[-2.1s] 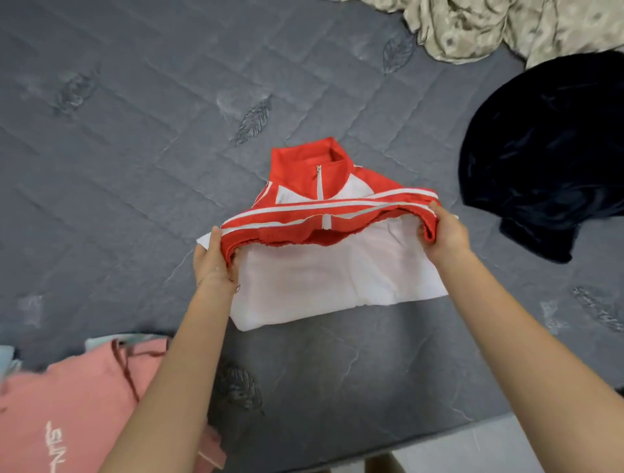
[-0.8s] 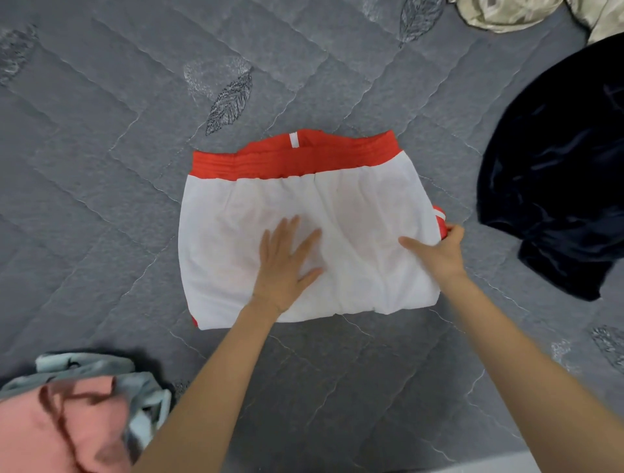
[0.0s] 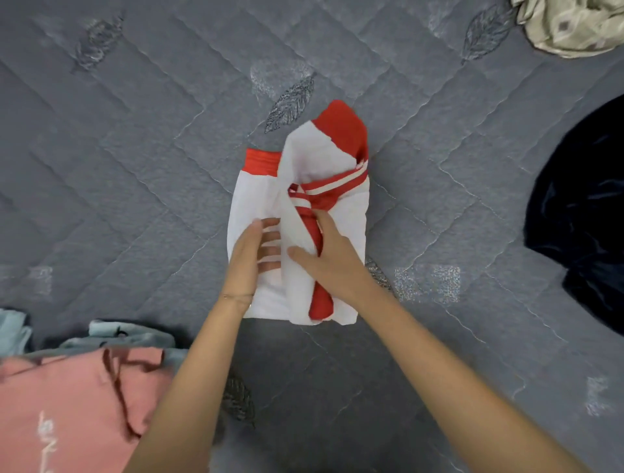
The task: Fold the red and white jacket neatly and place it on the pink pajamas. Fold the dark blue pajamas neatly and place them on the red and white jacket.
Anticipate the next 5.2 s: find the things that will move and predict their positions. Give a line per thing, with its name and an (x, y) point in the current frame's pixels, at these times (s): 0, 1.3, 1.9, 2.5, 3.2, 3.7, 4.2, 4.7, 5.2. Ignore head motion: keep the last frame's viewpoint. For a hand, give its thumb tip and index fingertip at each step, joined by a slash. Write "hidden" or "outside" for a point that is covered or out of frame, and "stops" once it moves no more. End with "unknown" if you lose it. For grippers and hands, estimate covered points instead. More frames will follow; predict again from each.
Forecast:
red and white jacket: (304, 224) (298, 266) (301, 325) (305, 312) (304, 370) outside outside (37, 458) outside
left hand: (259, 219)/(282, 222) (262, 297)/(253, 288) (247, 314)/(244, 292) (249, 320)/(226, 319) (252, 360)/(240, 342) outside outside outside outside
right hand: (289, 244)/(305, 205) (334, 284)/(338, 271) (351, 304)/(391, 255) (342, 312)/(357, 284) (355, 360)/(365, 325) outside/(257, 457) outside (89, 454)/(145, 405) outside/(117, 461)

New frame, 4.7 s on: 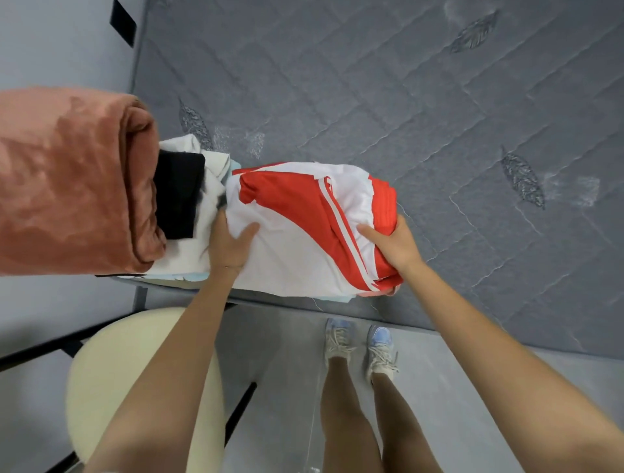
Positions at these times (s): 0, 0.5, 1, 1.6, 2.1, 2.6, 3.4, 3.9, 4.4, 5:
red and white jacket: (310, 229) (436, 261) stops
left hand: (257, 222)/(231, 206) (307, 232)/(292, 199) outside/(610, 181) outside outside outside outside outside outside unknown
right hand: (357, 226)/(378, 214) (401, 231)/(433, 195) outside outside outside outside outside outside outside unknown

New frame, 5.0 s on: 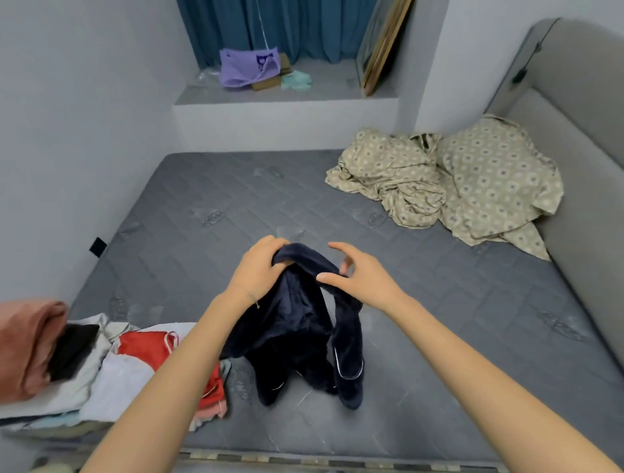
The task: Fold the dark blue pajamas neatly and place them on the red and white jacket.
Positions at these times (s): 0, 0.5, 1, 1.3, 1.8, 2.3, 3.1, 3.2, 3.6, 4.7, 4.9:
dark blue velvet pajama top: (297, 322) (297, 313) (254, 288) (258, 303) (248, 325) (278, 298) (328, 285) (325, 287) (315, 288) (335, 309) (344, 299)
left hand: (287, 255)/(292, 253) (279, 255)/(287, 251) (227, 257)/(223, 263) (229, 247)/(216, 253) (259, 272)/(251, 264) (250, 313)/(240, 271) (277, 290)/(283, 286) (258, 280)/(261, 277) (242, 244)/(229, 253) (248, 177)/(250, 188) (278, 214)/(278, 221)
right hand: (317, 275)/(326, 243) (296, 268)/(308, 267) (278, 207)/(274, 212) (321, 243)/(317, 244) (262, 272)/(273, 270) (280, 218)/(268, 214) (370, 189)/(360, 185) (386, 195)/(377, 195) (377, 224)/(380, 229) (461, 160)/(456, 162) (400, 210)/(399, 212)

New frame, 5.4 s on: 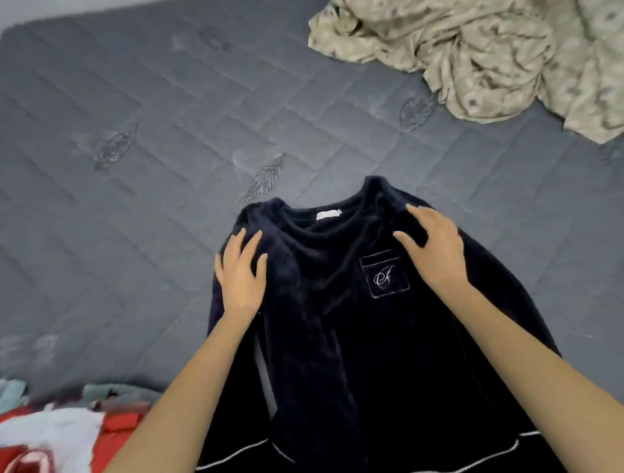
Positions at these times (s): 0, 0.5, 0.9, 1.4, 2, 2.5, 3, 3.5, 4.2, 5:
dark blue velvet pajama top: (361, 341) (358, 343) (336, 335) (354, 332) (348, 326) (340, 327) (341, 329) (342, 323) (362, 333) (362, 333)
left hand: (262, 255)/(258, 233) (224, 310)/(222, 309) (185, 297)/(176, 296) (224, 312)/(223, 292) (207, 314)/(203, 297) (167, 315)/(169, 303) (122, 290)/(112, 302) (93, 300)/(84, 322) (131, 296)/(119, 274) (357, 272)/(340, 241)
right hand: (396, 233)/(409, 209) (302, 296)/(314, 267) (246, 268)/(255, 242) (229, 285)/(197, 266) (210, 268)/(203, 264) (166, 270)/(174, 263) (193, 239)/(198, 242) (184, 261)/(205, 262) (195, 280)/(202, 248) (419, 274)/(439, 245)

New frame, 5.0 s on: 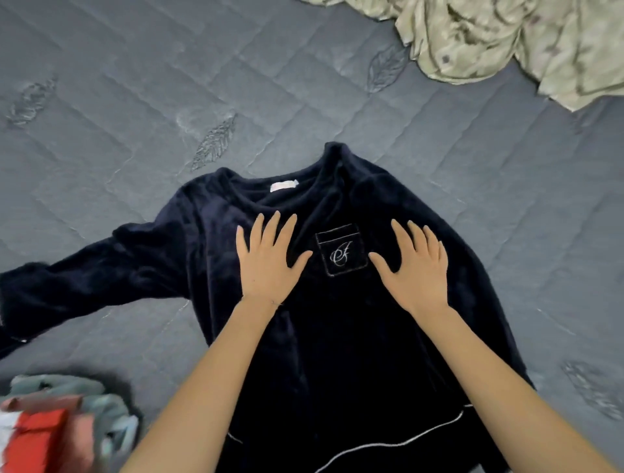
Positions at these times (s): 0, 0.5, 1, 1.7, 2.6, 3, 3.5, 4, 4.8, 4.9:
dark blue velvet pajama top: (322, 317) (322, 317) (329, 304) (331, 292) (333, 288) (322, 286) (344, 275) (343, 262) (348, 250) (340, 249)
left hand: (308, 250)/(291, 216) (372, 249)/(383, 213) (433, 187)/(437, 185) (435, 191)/(424, 186) (436, 157)/(440, 153) (406, 152)/(403, 152) (474, 189)/(480, 173) (559, 226)/(559, 220) (597, 181)/(595, 190) (601, 179)/(603, 190)
right hand: (374, 251)/(397, 220) (413, 285)/(421, 272) (463, 268)/(471, 247) (516, 251)/(521, 284) (545, 243)/(540, 238) (545, 244)/(548, 251) (560, 229)/(581, 233) (602, 241)/(603, 248) (598, 242)/(618, 247) (576, 252)/(593, 246)

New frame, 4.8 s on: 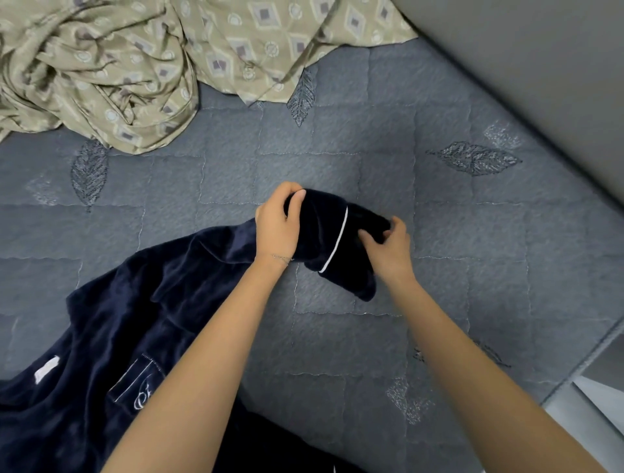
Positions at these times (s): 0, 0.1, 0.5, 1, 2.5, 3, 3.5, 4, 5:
dark blue velvet pajama top: (117, 414) (113, 415) (114, 407) (119, 401) (121, 433) (122, 430) (131, 456) (131, 456) (166, 458)
left hand: (298, 192)/(304, 200) (299, 188)/(306, 199) (272, 218)/(274, 209) (264, 210)/(267, 200) (283, 301)/(278, 302) (285, 279)/(265, 233) (305, 259)/(283, 219) (219, 406)/(185, 365) outside
right hand: (358, 230)/(389, 214) (354, 245)/(370, 224) (401, 182)/(395, 181) (383, 186)/(409, 164) (425, 183)/(441, 160) (408, 198)/(420, 183) (360, 218)/(381, 179) (265, 380)/(270, 327) outside/(313, 459)

